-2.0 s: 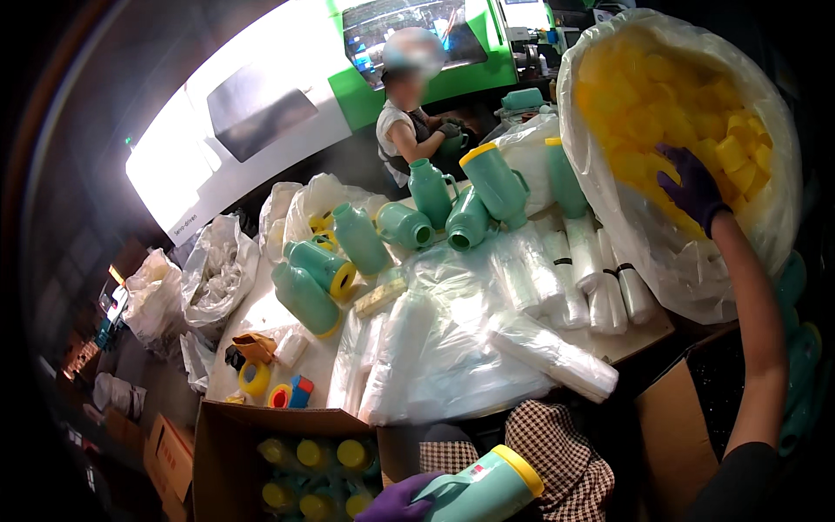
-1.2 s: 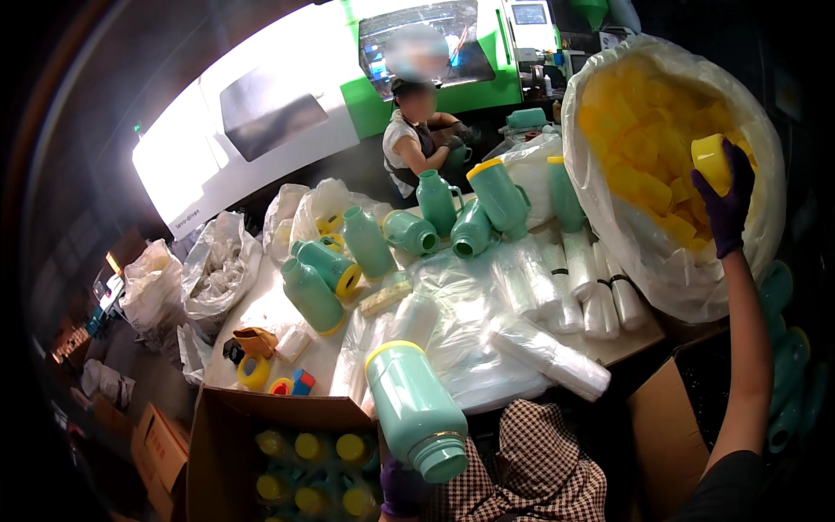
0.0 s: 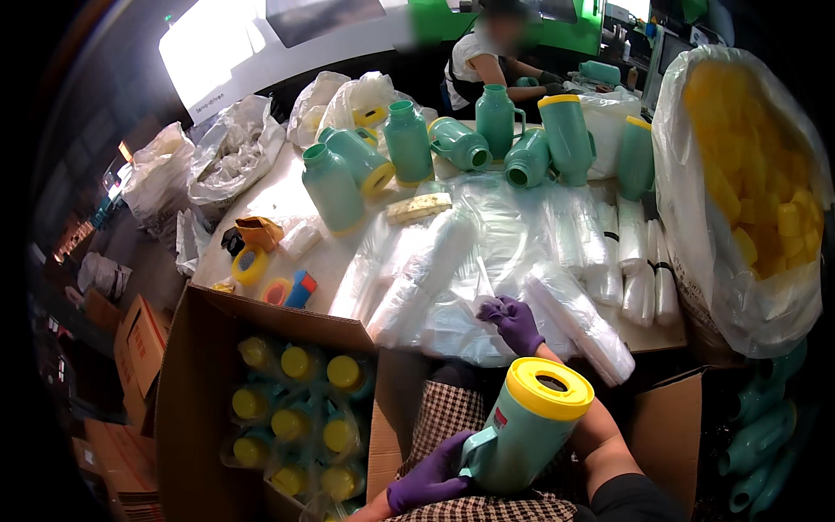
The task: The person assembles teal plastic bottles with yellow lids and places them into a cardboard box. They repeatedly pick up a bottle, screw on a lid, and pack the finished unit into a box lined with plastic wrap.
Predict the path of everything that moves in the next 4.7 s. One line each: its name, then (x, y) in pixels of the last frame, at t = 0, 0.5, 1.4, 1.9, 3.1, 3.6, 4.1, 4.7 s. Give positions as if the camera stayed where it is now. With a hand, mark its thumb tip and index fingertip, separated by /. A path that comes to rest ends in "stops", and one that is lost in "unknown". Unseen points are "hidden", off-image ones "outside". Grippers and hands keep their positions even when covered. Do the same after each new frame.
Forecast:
teal bottle with yellow base: (524, 428) (511, 417) (589, 431) outside hidden hidden hidden hidden
clear plastic bag: (478, 303) (470, 326) (593, 433) (229, 519) hidden hidden hidden hidden
teal bottle with yellow base: (566, 137) (566, 137) (566, 137) (566, 137) (566, 137) (567, 140) (678, 229) (518, 435)
left hand: (472, 478)/(473, 434) (393, 315)/(436, 302) (523, 455)/(523, 411) outside/(234, 516) (402, 420)/(404, 403) (404, 452)/(406, 435) (393, 359)/(404, 344) (497, 345)/(494, 329)
right hand: (485, 312)/(480, 305) (547, 304)/(537, 292) (524, 474)/(514, 466) (456, 483)/(431, 469) (584, 188)/(607, 172) (549, 186)/(591, 172) (625, 276)/(659, 217) (707, 402)/(712, 393)

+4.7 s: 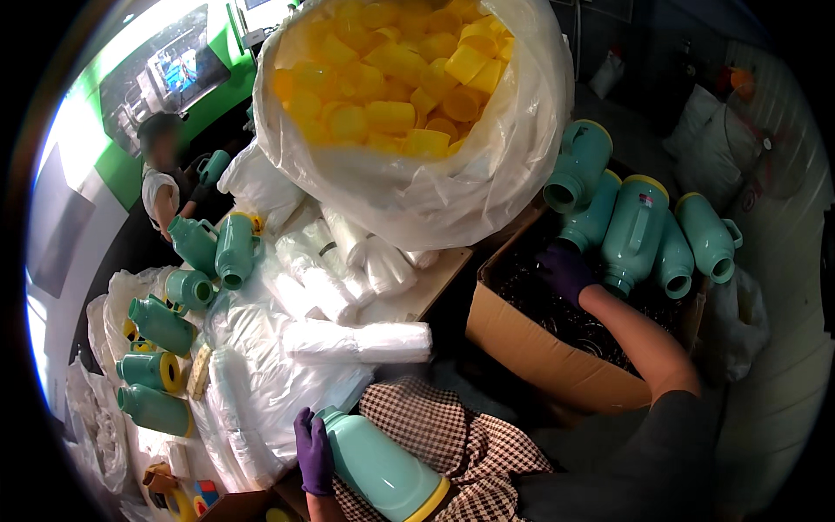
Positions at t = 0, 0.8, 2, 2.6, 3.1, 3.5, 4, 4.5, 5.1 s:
teal bottle with yellow base: (382, 470) (320, 517) outside (299, 518) outside outside outside (282, 508) (320, 501)
thin metal ring: hidden (357, 447) (365, 466) (350, 450) (356, 452) (356, 479) outside (368, 507) (390, 505)
yellow cup lid: hidden hidden hidden hidden hidden hidden hidden (417, 299) outside
left hand: (315, 420)/(308, 408) (339, 501)/(322, 448) (338, 466)/(332, 449) (360, 471)/(337, 460) (353, 476)/(331, 459) (338, 502)/(297, 468) (318, 501)/(316, 469) (323, 519)/(286, 492) outside/(348, 512)
right hand: (538, 271)/(537, 259) (376, 416)/(372, 425) (379, 460)/(375, 447) (380, 461)/(361, 445) (373, 441)/(354, 410) (365, 469)/(345, 436) (399, 133)/(388, 99) (452, 301)/(409, 246) (422, 424)/(396, 400)

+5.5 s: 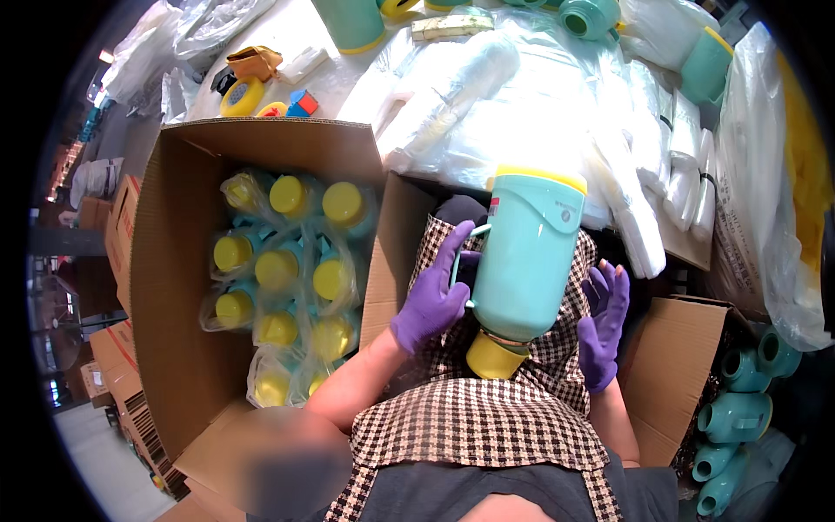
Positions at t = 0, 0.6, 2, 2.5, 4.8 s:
teal bottle with yellow base: (526, 258) (532, 337) (526, 298) (525, 302) (507, 341)
thin metal ring: (504, 342) hidden (542, 261) (537, 275) (478, 388)
yellow cup lid: (494, 358) (587, 271) (539, 130) stops
left hand: (457, 286)/(467, 222) (533, 193)/(517, 160) (525, 234)/(528, 213) (513, 249)/(522, 227) (416, 143)/(499, 141)
right hand: (582, 318)/(617, 265) (551, 363)/(589, 242) (581, 256)/(574, 241) (570, 265)/(573, 260) (510, 410)/(508, 343)

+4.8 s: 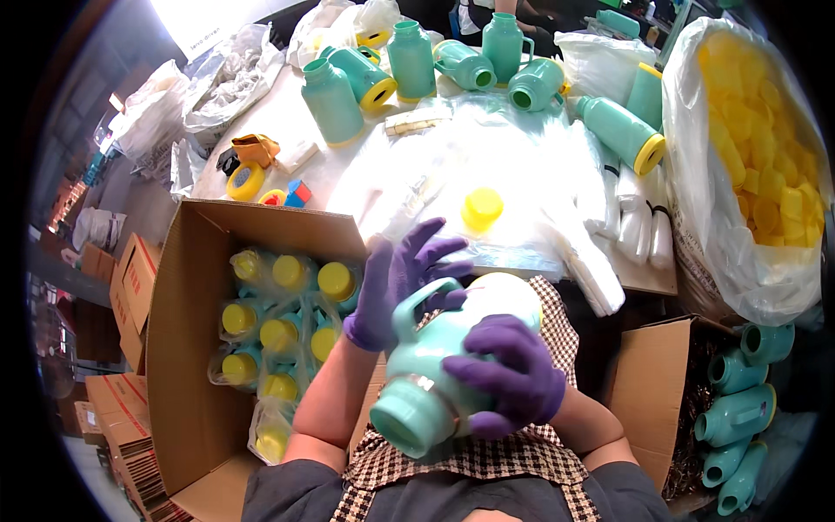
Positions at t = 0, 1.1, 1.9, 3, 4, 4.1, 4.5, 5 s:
teal bottle with yellow base: (450, 365) (445, 307) (529, 354) (534, 353) (253, 299) (188, 371) (278, 469) hidden
yellow cup lid: (481, 209) (463, 393) hidden hidden (292, 403) (284, 426) (268, 475) hidden
clear plastic bag: hidden (486, 203) (473, 214) (572, 307) (239, 310) (189, 377) (266, 471) hidden
left hand: (379, 234)/(444, 224) (412, 335)/(399, 309) (466, 396)/(487, 365) (486, 385)/(493, 345) (258, 382)/(240, 353) (202, 437)/(187, 412) (308, 472)/(307, 469) (327, 418)/(326, 410)
right hand: (463, 421)/(449, 365) (511, 373)/(505, 353) (481, 229)/(477, 229) (534, 397)/(525, 383) (422, 437)/(391, 422) (418, 437)/(385, 423) (445, 384)/(424, 372) (640, 146)/(668, 157)

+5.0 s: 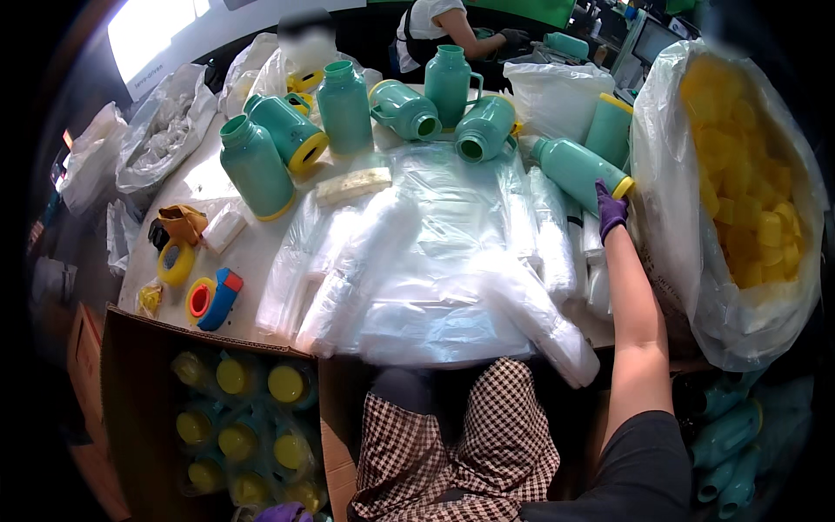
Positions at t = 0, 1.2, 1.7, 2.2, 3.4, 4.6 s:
teal bottle with yellow base: (582, 174) (477, 441) (483, 466) (465, 477) (456, 467) (439, 446)
thin metal ring: hidden hidden (584, 406) (467, 441) (453, 441) hidden
left hand: (307, 521)/(304, 513) (446, 413)/(437, 369) (456, 419)/(463, 390) (451, 438)/(457, 384) (439, 441)/(442, 402) (377, 451)/(388, 406)
right hand: (592, 183)/(621, 189) (666, 388)/(669, 385) (649, 398)/(629, 404) (489, 459)/(492, 460) (460, 468)/(463, 440) (654, 177)/(664, 174)

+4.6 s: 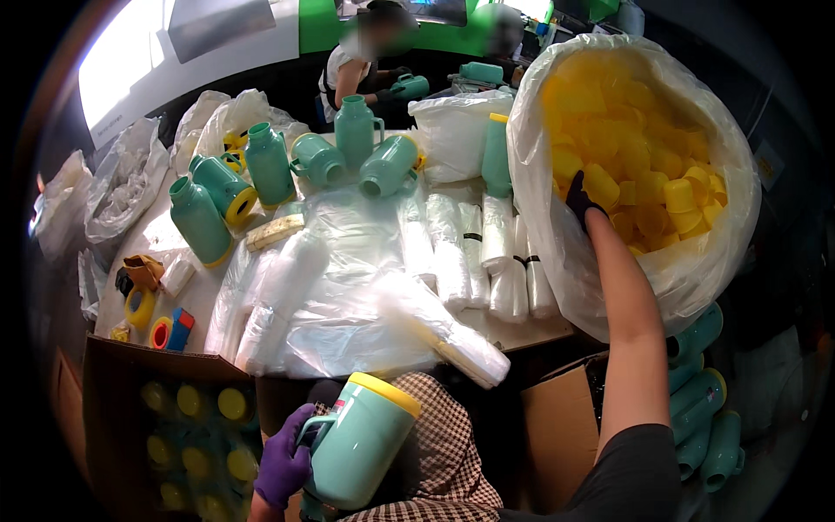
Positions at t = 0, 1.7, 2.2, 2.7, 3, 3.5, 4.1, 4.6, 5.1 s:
teal bottle with yellow base: (357, 444) (385, 426) (385, 426) (385, 426) (412, 426) (342, 419) (197, 514) hidden hidden
yellow cup lid: (599, 187) hidden hidden hidden hidden (353, 497) outside hidden hidden
clear plastic bag: hidden (347, 317) (368, 295) (378, 362) (441, 392) (375, 380) (190, 519) hidden hidden
left hand: (306, 448)/(315, 409) (267, 340)/(273, 341) (362, 346)/(357, 331) (310, 407)/(314, 399) (388, 449)/(374, 407) (328, 453)/(319, 415) (211, 506)/(207, 501) (168, 237)/(162, 207) (198, 210)/(195, 197)
right hand: (574, 185)/(588, 181) (369, 365)/(367, 356) (376, 370)/(372, 360) (383, 382)/(379, 368) (425, 415)/(420, 396) outside (333, 472)/(311, 470) (361, 418)/(333, 389) (328, 455)/(284, 416)

